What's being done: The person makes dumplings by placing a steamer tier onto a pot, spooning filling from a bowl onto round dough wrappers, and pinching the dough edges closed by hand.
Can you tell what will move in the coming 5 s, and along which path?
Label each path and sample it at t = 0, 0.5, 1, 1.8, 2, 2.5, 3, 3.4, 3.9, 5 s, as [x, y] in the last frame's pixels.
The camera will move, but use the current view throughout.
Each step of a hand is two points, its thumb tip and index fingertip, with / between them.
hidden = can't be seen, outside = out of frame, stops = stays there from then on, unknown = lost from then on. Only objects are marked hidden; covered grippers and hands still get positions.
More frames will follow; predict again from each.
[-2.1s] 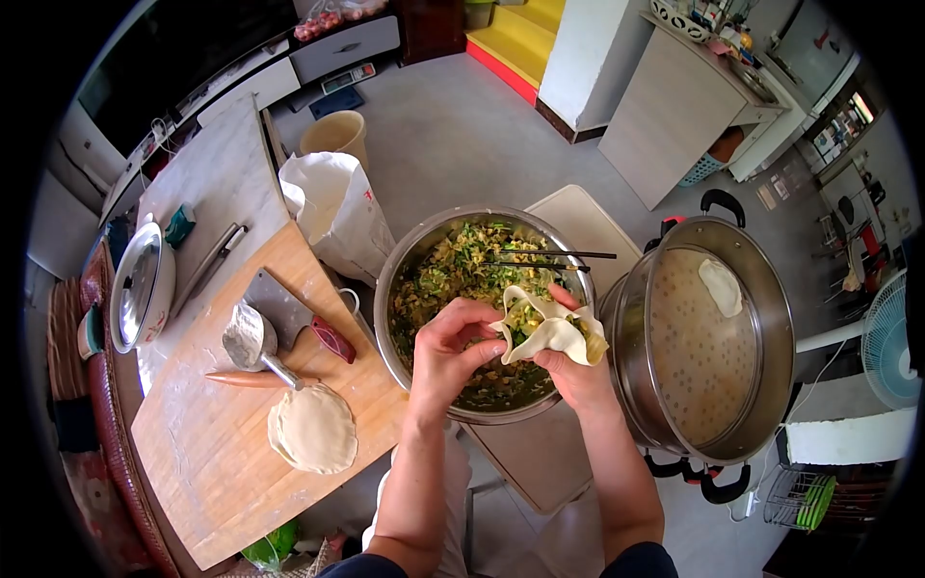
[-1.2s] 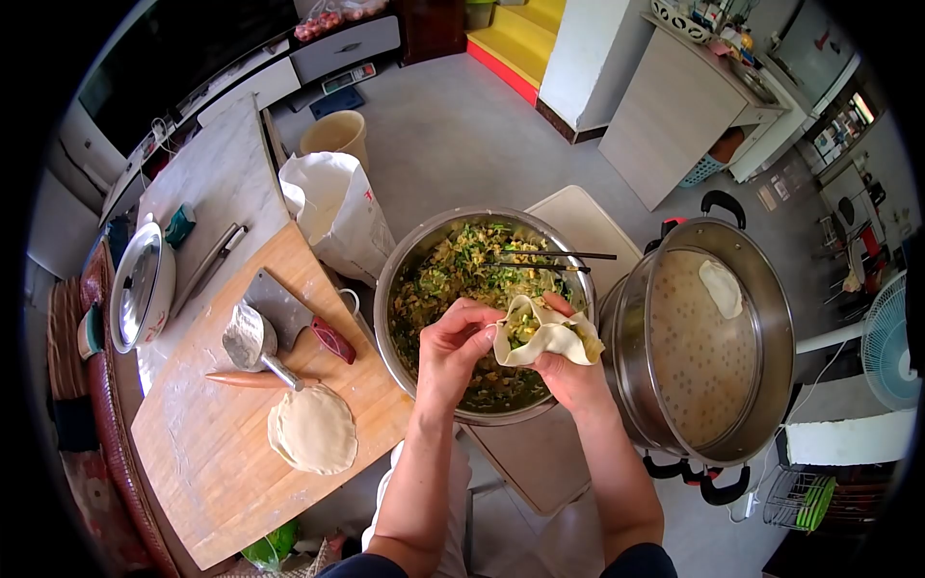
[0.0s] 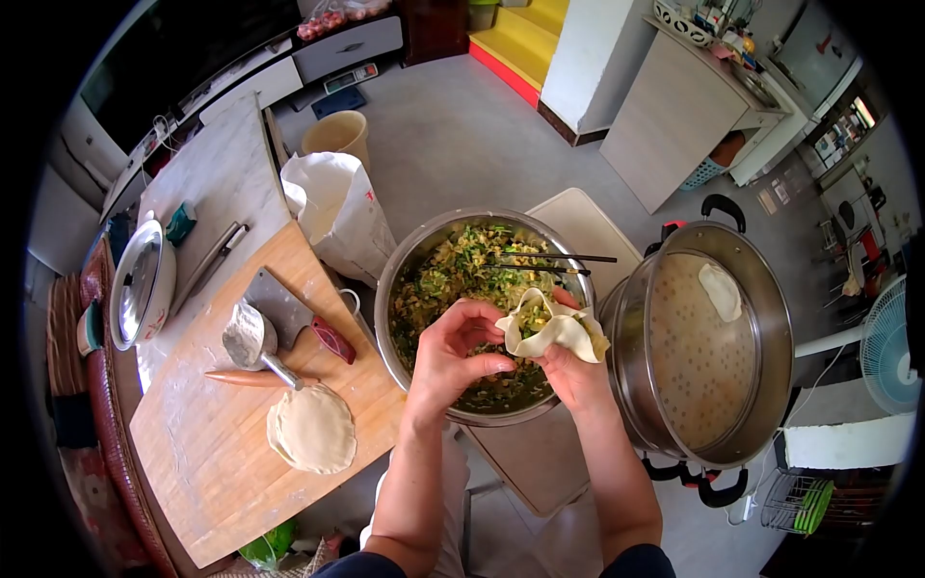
left hand: [515, 362]/[501, 314] [520, 347]/[505, 319] [510, 338]/[501, 316] [512, 342]/[510, 324] [504, 346]/[512, 329] [506, 341]/[497, 317] [514, 342]/[502, 313] [529, 354]/[513, 317] [515, 340]/[508, 327] [507, 341]/[504, 330]
right hand: [551, 348]/[553, 290] [554, 344]/[558, 288] [544, 351]/[553, 291] [542, 356]/[547, 296] [534, 358]/[546, 300] [544, 354]/[545, 296] [550, 349]/[547, 295] [545, 354]/[552, 292] [540, 355]/[549, 295] [537, 360]/[543, 298]

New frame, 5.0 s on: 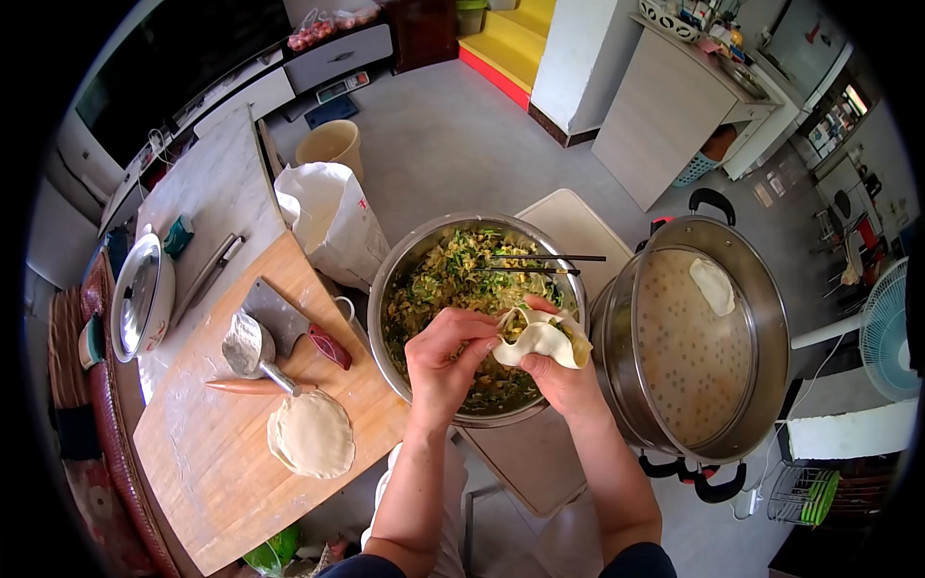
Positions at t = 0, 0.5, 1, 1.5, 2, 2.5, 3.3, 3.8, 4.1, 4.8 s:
right hand: [524, 360]/[530, 299] [520, 359]/[530, 299] [523, 355]/[531, 303] [520, 354]/[529, 306] [518, 361]/[526, 309] [515, 361]/[522, 312] [517, 357]/[528, 305] [507, 358]/[522, 307] stops

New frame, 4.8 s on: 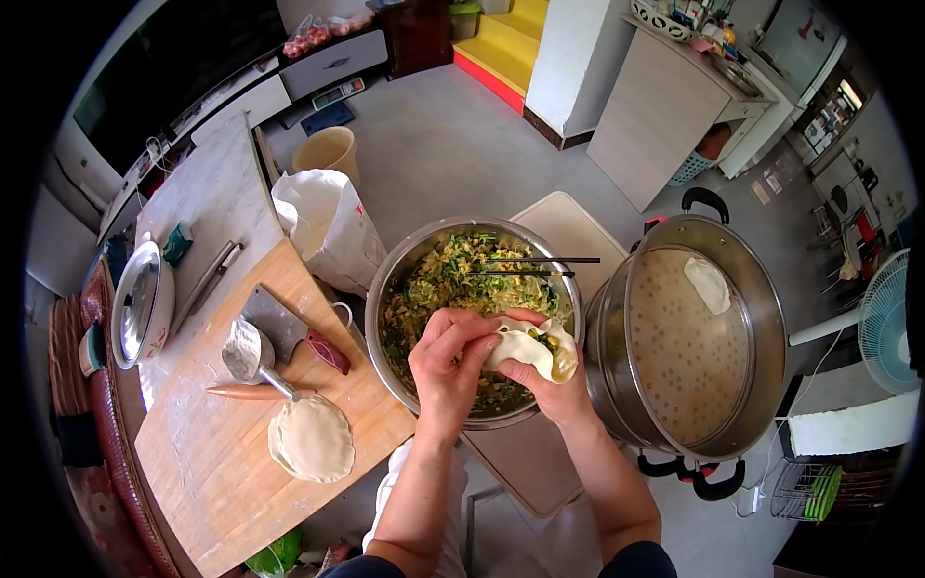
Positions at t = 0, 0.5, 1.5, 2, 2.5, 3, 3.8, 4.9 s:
right hand: [498, 365]/[512, 313] [496, 367]/[510, 318] [513, 360]/[527, 304] [539, 354]/[533, 300] [535, 360]/[526, 302] [529, 365]/[520, 305] [518, 366]/[527, 302] [504, 370]/[520, 309]

